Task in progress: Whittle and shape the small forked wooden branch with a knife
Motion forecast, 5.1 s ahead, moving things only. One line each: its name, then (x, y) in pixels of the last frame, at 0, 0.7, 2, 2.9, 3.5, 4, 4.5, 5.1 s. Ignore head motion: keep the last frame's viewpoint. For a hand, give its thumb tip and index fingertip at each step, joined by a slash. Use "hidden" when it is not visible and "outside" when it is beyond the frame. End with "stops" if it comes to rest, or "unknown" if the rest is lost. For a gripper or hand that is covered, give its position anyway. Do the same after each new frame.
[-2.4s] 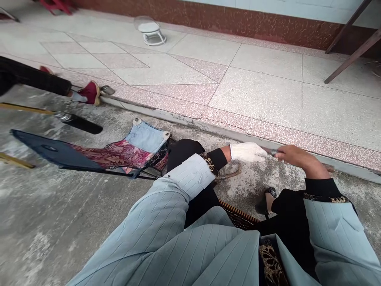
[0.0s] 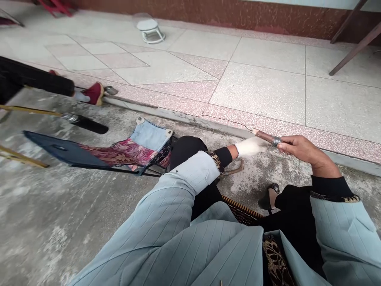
wooden stick tool with metal band: (279, 142) (284, 138) (284, 134) (279, 140) (289, 134) (278, 171) (285, 135) (283, 140)
small curved forked branch: hidden (233, 169) (243, 170) (237, 172) (242, 169) stops
right hand: (277, 146)/(280, 152) (283, 142)/(283, 150) (283, 138)/(284, 145) (276, 144)/(275, 142) (288, 134)/(282, 138) (282, 176)/(275, 173) (283, 137)/(281, 140) (282, 145)/(274, 146)

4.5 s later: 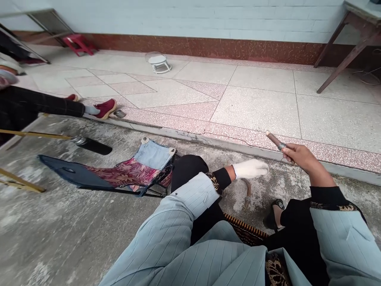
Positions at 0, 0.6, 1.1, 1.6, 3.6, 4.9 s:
wooden stick tool with metal band: (283, 148) (281, 152) (276, 184) (277, 157) (275, 181) (275, 186)
small curved forked branch: (248, 181) (247, 182) (244, 185) (235, 195) (233, 196) (239, 194)
right hand: (281, 150)/(280, 153) (280, 157)/(274, 159) (280, 182)/(275, 180) (275, 164)/(276, 163) (280, 180)/(278, 177) (279, 190)/(283, 190)

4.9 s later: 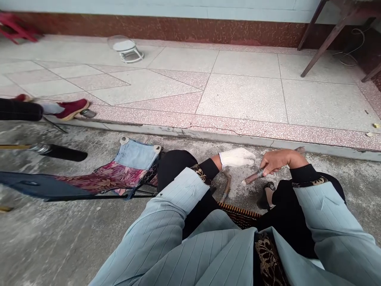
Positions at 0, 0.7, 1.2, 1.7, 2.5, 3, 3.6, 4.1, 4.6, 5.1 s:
wooden stick tool with metal band: (262, 172) (266, 147) (272, 134) (267, 148) (261, 170) (269, 133) (268, 134) (266, 135) (264, 136) (264, 125)
small curved forked branch: (228, 184) (230, 186) (229, 186) (228, 186) (231, 182) (238, 177) (235, 174) (231, 172) (235, 165) (236, 163)
left hand: (253, 162)/(250, 164) (256, 160)/(253, 163) (259, 158)/(258, 165) (253, 163)/(250, 165) (250, 159)/(247, 160) (258, 162)/(255, 165) (255, 155)/(253, 159) (250, 154)/(248, 157) (251, 153)/(248, 156) (248, 151)/(245, 154)
right hand: (265, 175)/(269, 176) (263, 150)/(268, 152) (271, 134)/(273, 143) unknown

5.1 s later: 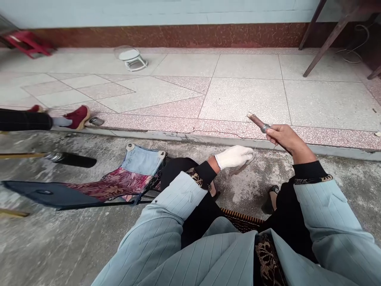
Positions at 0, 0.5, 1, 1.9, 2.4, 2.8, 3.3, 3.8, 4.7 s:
wooden stick tool with metal band: (267, 130) (265, 143) (259, 167) (252, 172) (262, 138) (258, 172) (257, 151) (264, 137) (259, 145)
small curved forked branch: (239, 168) (244, 168) (240, 165) (234, 173) (236, 174) (237, 172) (229, 173) (233, 173) (242, 173)
left hand: (252, 156)/(249, 159) (250, 152)/(250, 155) (245, 156)/(245, 158) (246, 159)/(246, 160) (250, 164)/(249, 166) (246, 157)/(247, 159) (247, 162)/(245, 164) (249, 163)/(247, 167) (253, 161)/(249, 165)
right hand: (264, 132)/(268, 139) (264, 151)/(265, 156) (259, 169)/(263, 170) (254, 175)/(260, 175) (258, 141)/(262, 142) (261, 176)/(266, 176) (254, 154)/(262, 157) (261, 138)/(265, 145) (256, 147)/(263, 152)

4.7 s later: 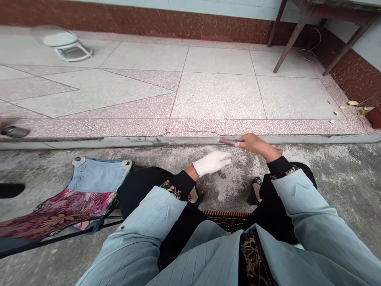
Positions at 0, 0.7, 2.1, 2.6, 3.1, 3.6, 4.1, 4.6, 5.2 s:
wooden stick tool with metal band: (237, 143) (239, 137) (239, 173) (241, 142) (236, 137) (236, 167) (238, 166) (240, 134) (235, 165)
small curved forked branch: (221, 174) (216, 185) (211, 186) (214, 185) (213, 187) (215, 183) (215, 184) (221, 182) (223, 179)
left hand: (231, 160)/(229, 165) (233, 166)/(231, 170) (230, 162)/(229, 165) (229, 163)/(229, 168) (230, 161)/(230, 166) (225, 156)/(226, 159) (225, 158)/(225, 160) (231, 166)/(229, 170) (224, 151)/(225, 153)
right hand: (234, 146)/(241, 149) (235, 139)/(242, 144) (243, 172)/(247, 172) (237, 145)/(245, 147) (234, 140)/(238, 146) (238, 166)/(244, 169) (237, 167)/(245, 168) (236, 134)/(242, 140) (236, 168)/(243, 170)

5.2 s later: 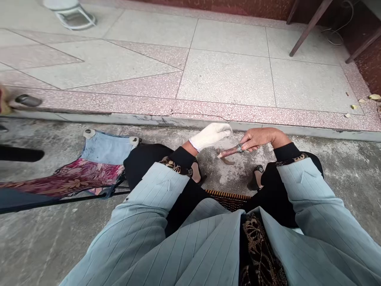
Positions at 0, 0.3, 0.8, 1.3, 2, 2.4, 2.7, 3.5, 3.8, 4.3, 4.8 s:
wooden stick tool with metal band: (240, 148) (241, 131) (242, 144) (244, 118) (250, 117) (238, 152) (241, 126) (248, 127) (251, 122) (244, 127) (240, 132)
small curved forked branch: (227, 161) (224, 160) (222, 164) (222, 159) (218, 154) (216, 151) (220, 155) (232, 153) (237, 152) (229, 150) (226, 151)
left hand: (230, 133)/(230, 136) (236, 137)/(235, 142) (232, 140)/(232, 143) (236, 145)/(233, 149) (237, 147)/(234, 153) (229, 137)/(229, 139) (233, 139)/(232, 144) unknown
right hand: (242, 151)/(248, 154) (241, 135)/(244, 139) (242, 148)/(246, 148) (243, 122)/(244, 125) (248, 121)/(250, 125) (242, 156)/(247, 156) (242, 132)/(241, 135) (250, 133)/(250, 136) (250, 126)/(254, 129) (244, 132)/(248, 132) (242, 139)/(241, 141)

